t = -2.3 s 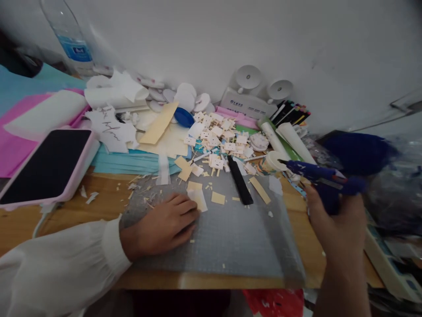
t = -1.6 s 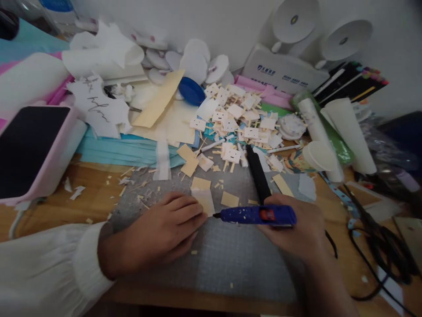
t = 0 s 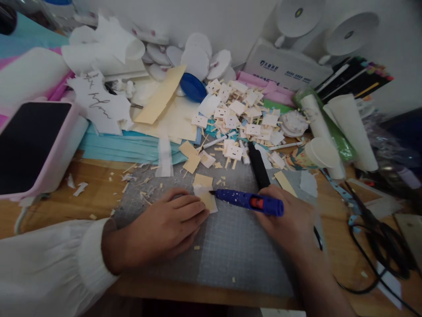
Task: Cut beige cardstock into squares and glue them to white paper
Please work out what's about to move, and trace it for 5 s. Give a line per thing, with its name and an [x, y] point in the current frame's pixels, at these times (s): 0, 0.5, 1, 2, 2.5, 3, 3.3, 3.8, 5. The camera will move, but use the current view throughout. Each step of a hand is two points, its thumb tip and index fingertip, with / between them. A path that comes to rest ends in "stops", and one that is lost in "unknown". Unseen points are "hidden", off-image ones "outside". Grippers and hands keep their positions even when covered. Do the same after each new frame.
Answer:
blue hot glue gun: [252, 203] [341, 190] [341, 223] [365, 239] stops
white paper piece with beige cardstock square: [206, 200] [206, 203] [209, 213] [204, 223] [204, 212] [203, 218] [204, 222] [203, 221] [198, 211]
left hand: [200, 227]/[213, 216] [195, 218]/[212, 211] [199, 203]/[199, 204] [202, 210]/[192, 207] [209, 237]/[211, 242] [207, 239]/[204, 254] [206, 247]/[205, 261] [209, 245]/[203, 260] [210, 230]/[203, 248]
right hand: [257, 200]/[257, 202] [310, 192]/[324, 188] [331, 236]/[347, 228] [218, 230]/[229, 243] [213, 235]/[217, 252] [216, 241]/[213, 261] [211, 254]/[210, 269] [210, 257]/[210, 261] [213, 228]/[213, 235]

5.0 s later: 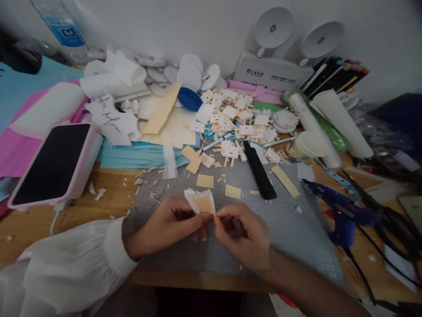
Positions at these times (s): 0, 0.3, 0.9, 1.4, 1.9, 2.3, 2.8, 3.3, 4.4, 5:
white paper piece with beige cardstock square: [202, 203] [200, 202] [202, 203] [199, 212] [194, 211] [194, 211] [193, 213] [194, 219] [211, 199] [209, 209]
left hand: [213, 218]/[209, 235] [215, 216]/[210, 237] [210, 221]/[210, 241] [209, 217]/[201, 228] [211, 214]/[196, 221] [209, 208]/[199, 219] [208, 209]/[199, 218] [206, 205]/[200, 216] [205, 200]/[208, 201] [208, 217]/[210, 194]
right hand: [217, 217]/[217, 221] [213, 221]/[208, 220] [216, 232]/[207, 225] [215, 233]/[206, 233] [211, 231]/[200, 231] [214, 234]/[202, 230] [212, 234]/[202, 231] [214, 240]/[203, 242] [219, 204]/[221, 195] [215, 205]/[217, 203]

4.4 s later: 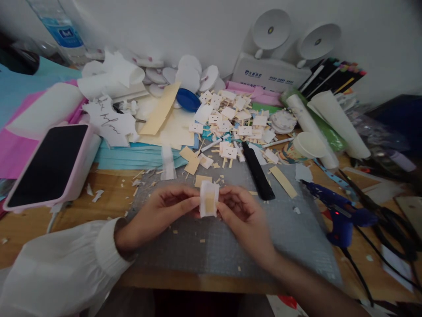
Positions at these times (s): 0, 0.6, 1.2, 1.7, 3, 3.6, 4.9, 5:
blue hot glue gun: [341, 211] [341, 211] [341, 211] [339, 208] [249, 193] [247, 195] [246, 201] [245, 198]
white paper piece with beige cardstock square: [209, 200] [207, 210] [207, 209] [205, 205] stops
left hand: [202, 202]/[206, 202] [206, 218]/[208, 195] [202, 216]/[210, 203] [201, 209]/[208, 201] [200, 209]/[204, 202] stops
right hand: [217, 206]/[219, 196] [213, 206]/[215, 204] [265, 219]/[264, 217] [320, 218]/[329, 219] [247, 196]/[258, 192] [249, 197]/[256, 196] stops

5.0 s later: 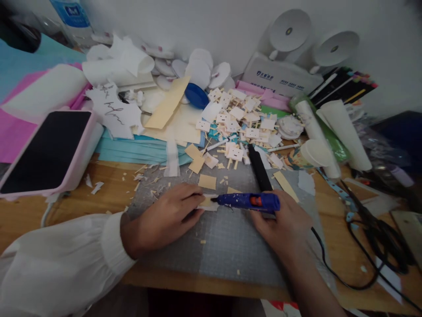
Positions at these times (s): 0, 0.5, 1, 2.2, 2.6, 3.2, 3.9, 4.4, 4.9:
blue hot glue gun: [251, 202] [371, 204] hidden [355, 219] stops
white paper piece with beige cardstock square: [208, 203] [214, 210] [219, 220] [219, 216] [219, 214] [215, 211] [214, 216] stops
left hand: [201, 208]/[209, 203] [205, 219]/[214, 216] [205, 230]/[217, 231] unknown
right hand: [253, 202]/[258, 199] [335, 207]/[352, 195] unknown

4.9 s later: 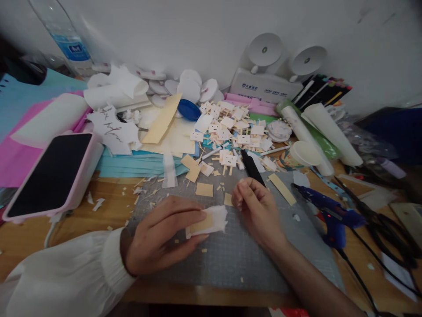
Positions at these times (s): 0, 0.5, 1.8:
right hand: [240, 180]/[241, 197] [225, 211]/[213, 211] [211, 216]/[219, 221]

